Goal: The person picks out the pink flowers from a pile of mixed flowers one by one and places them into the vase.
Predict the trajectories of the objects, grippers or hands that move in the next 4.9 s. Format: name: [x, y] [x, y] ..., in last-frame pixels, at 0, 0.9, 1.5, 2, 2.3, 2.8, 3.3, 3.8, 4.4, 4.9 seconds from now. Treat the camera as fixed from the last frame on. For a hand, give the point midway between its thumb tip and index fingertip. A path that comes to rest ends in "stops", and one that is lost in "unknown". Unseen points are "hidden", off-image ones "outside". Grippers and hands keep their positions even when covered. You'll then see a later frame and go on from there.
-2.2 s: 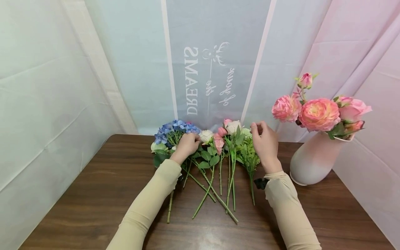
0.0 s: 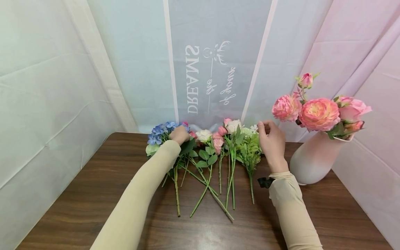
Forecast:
magenta rose with leafy stem: [186, 126] [194, 124] [200, 116] [202, 109] [200, 105] [198, 99] [199, 101] [198, 104] [200, 111] [200, 113]
left hand: [189, 138] [190, 133] [200, 125] [204, 118] [205, 114] [206, 109] [208, 109] [211, 111] [215, 115] [215, 118]
right hand: [264, 124] [260, 125] [261, 125] [261, 125] [259, 123] [254, 119] [246, 117] [230, 119] [226, 122] [224, 126]

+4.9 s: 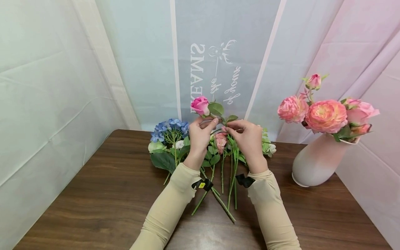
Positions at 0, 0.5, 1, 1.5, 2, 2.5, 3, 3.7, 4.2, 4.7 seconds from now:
magenta rose with leafy stem: [204, 112] [210, 110] [236, 110] [257, 109] [283, 104] [319, 81] [342, 61] [366, 37] [372, 39] [372, 48]
left hand: [220, 117] [218, 117] [209, 122] [205, 123] [205, 123] [199, 124] [181, 128] [158, 134] [151, 136] [147, 138]
right hand: [229, 126] [235, 123] [260, 124] [283, 126] [306, 125] [337, 109] [356, 93] [364, 74] [363, 75] [363, 82]

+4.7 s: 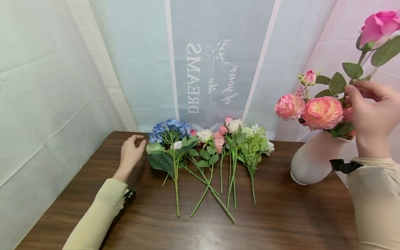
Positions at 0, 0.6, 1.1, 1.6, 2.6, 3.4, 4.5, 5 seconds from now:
magenta rose with leafy stem: [367, 47] [366, 59] [369, 68] [367, 78] [371, 75] [356, 82] [359, 86] [358, 88]
left hand: [145, 139] [142, 141] [139, 141] [135, 143] [132, 142] [129, 141] stops
right hand: [358, 81] [361, 92] [363, 99] [361, 107] [366, 91] [357, 102] [364, 103] [360, 105]

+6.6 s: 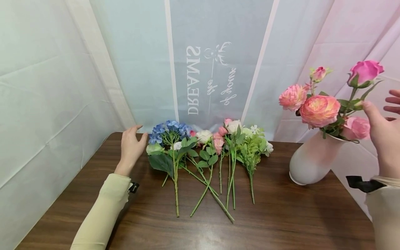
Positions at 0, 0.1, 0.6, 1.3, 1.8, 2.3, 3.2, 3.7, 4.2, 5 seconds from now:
left hand: [146, 129] [149, 128] [166, 122] [186, 123] [198, 128] [202, 138] [189, 146] [189, 141] stops
right hand: [389, 94] [395, 92] [380, 90] [306, 108] [282, 116] [267, 120] stops

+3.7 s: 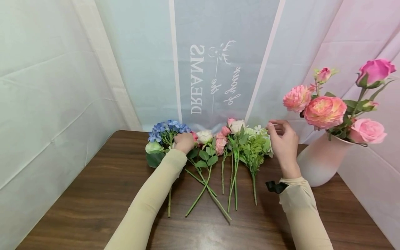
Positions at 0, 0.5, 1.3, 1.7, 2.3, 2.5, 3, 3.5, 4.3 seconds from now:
coral-pink rose with leafy stem: [194, 138] [194, 138] [194, 136] [196, 133] [196, 126] [198, 123] [200, 117] [200, 111] [193, 108]
left hand: [192, 140] [192, 140] [192, 141] [192, 137] [194, 132] [198, 128] [203, 124] [207, 116] [203, 111]
right hand: [275, 122] [274, 122] [272, 123] [273, 123] [273, 123] [273, 123] [272, 124] [270, 124] [262, 121]

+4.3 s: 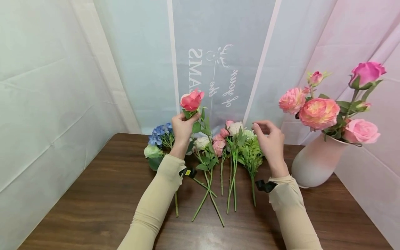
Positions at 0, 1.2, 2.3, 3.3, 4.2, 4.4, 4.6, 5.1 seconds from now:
coral-pink rose with leafy stem: [191, 111] [195, 115] [210, 119] [214, 116] [245, 111] [250, 110] [255, 110] [267, 109]
left hand: [202, 113] [209, 112] [223, 117] [216, 115] [179, 117] [175, 118] [172, 120] [159, 123]
right hand: [259, 123] [231, 125] [232, 128] [236, 127] [269, 120] [274, 119] [281, 118] [294, 117]

